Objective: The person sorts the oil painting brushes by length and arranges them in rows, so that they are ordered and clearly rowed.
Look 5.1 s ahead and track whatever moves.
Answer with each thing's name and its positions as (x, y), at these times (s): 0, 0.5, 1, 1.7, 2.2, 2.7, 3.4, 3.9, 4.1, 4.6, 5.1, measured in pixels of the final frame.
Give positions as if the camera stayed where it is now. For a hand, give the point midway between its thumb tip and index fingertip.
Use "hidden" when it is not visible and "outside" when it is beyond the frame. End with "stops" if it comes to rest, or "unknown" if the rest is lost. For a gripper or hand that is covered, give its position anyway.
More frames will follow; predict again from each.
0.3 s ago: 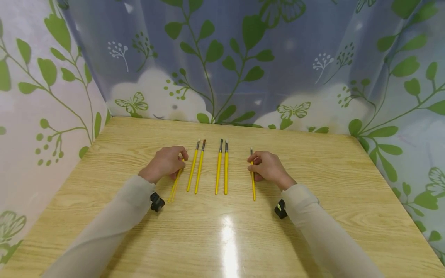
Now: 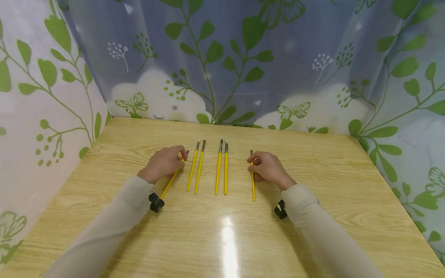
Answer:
thin yellow paintbrush: (174, 176) (180, 171) (204, 167) (237, 167) (246, 172) (247, 175) stops
left hand: (186, 161) (192, 155) (212, 154) (241, 154) (248, 157) stops

